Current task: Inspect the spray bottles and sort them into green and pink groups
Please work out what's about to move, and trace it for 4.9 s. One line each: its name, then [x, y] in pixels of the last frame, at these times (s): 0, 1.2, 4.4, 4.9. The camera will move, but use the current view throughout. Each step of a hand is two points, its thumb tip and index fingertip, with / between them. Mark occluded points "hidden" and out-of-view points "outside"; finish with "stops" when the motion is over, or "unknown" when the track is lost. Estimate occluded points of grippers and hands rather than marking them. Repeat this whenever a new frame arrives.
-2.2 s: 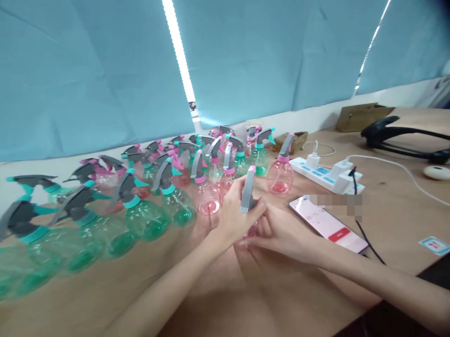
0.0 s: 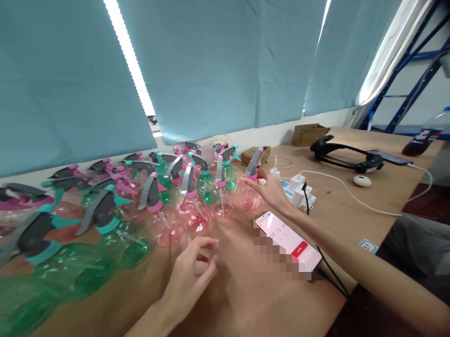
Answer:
pink spray bottle: [248, 191] outside outside outside
left hand: [210, 257]/[216, 247] outside/[83, 291] outside/[56, 336] outside/[56, 336]
right hand: [244, 177]/[248, 178] outside [162, 320]/[155, 293] [162, 321]/[154, 293]

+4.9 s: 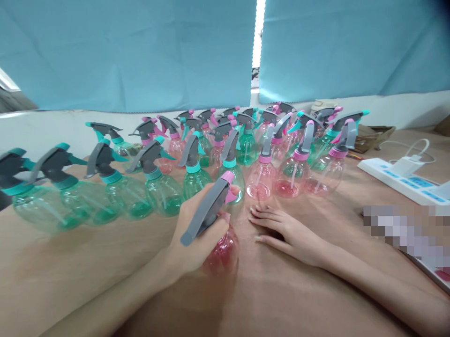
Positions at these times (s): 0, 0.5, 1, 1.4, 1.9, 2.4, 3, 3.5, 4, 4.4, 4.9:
left hand: [225, 216]/[225, 211] [226, 217]/[227, 208] [225, 218]/[230, 205] [223, 218]/[225, 211] [223, 220]/[225, 216] [222, 218]/[233, 201] [224, 215]/[232, 205] [223, 216]/[229, 207] [225, 217]/[230, 204] [221, 216]/[219, 216] [221, 217]/[222, 217]

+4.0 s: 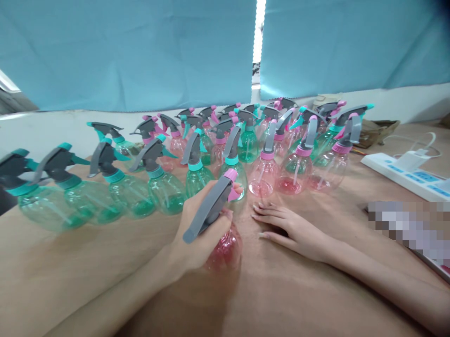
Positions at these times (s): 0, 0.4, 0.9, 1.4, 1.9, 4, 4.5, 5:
left hand: [229, 213]/[234, 201] [224, 212]/[223, 213] [224, 213]/[226, 214] [226, 213]/[237, 198] [226, 212]/[236, 199] unknown

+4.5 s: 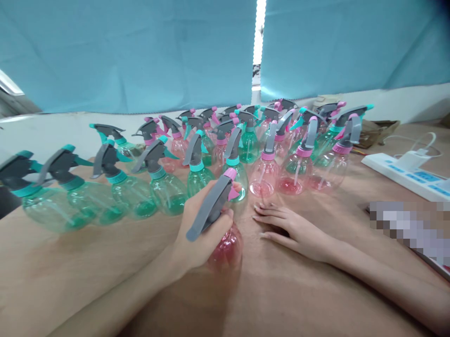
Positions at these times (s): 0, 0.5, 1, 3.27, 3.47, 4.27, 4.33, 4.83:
pink spray bottle: [225, 240] [225, 240] [225, 240] [344, 230] [370, 219] [365, 160] [366, 159] [366, 170]
left hand: [227, 210]/[229, 207] [229, 211]/[228, 207] [228, 212]/[234, 202] [369, 194]/[362, 181] [406, 209]/[379, 162] [319, 233]/[315, 210] [319, 233]/[315, 210] [311, 247]/[306, 221]
right hand: [264, 238]/[252, 218] [265, 238]/[252, 218] [264, 238]/[251, 219] [334, 261]/[327, 206] [360, 243]/[351, 199] [357, 167]/[363, 145] [357, 167]/[363, 144] [350, 199]/[366, 167]

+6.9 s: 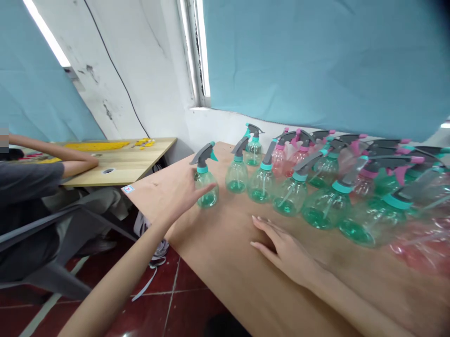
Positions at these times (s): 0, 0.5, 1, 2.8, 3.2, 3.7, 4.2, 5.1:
green spray bottle: [206, 187] [270, 213] [390, 261] [388, 237] [386, 234] [398, 233] [385, 235] [380, 236]
right hand: [259, 244]/[253, 221] [305, 269]/[313, 218] [348, 286]/[356, 227] [345, 288]/[333, 241] [345, 286]/[335, 242] [352, 287]/[337, 242] [353, 280]/[338, 242] [354, 279]/[338, 241]

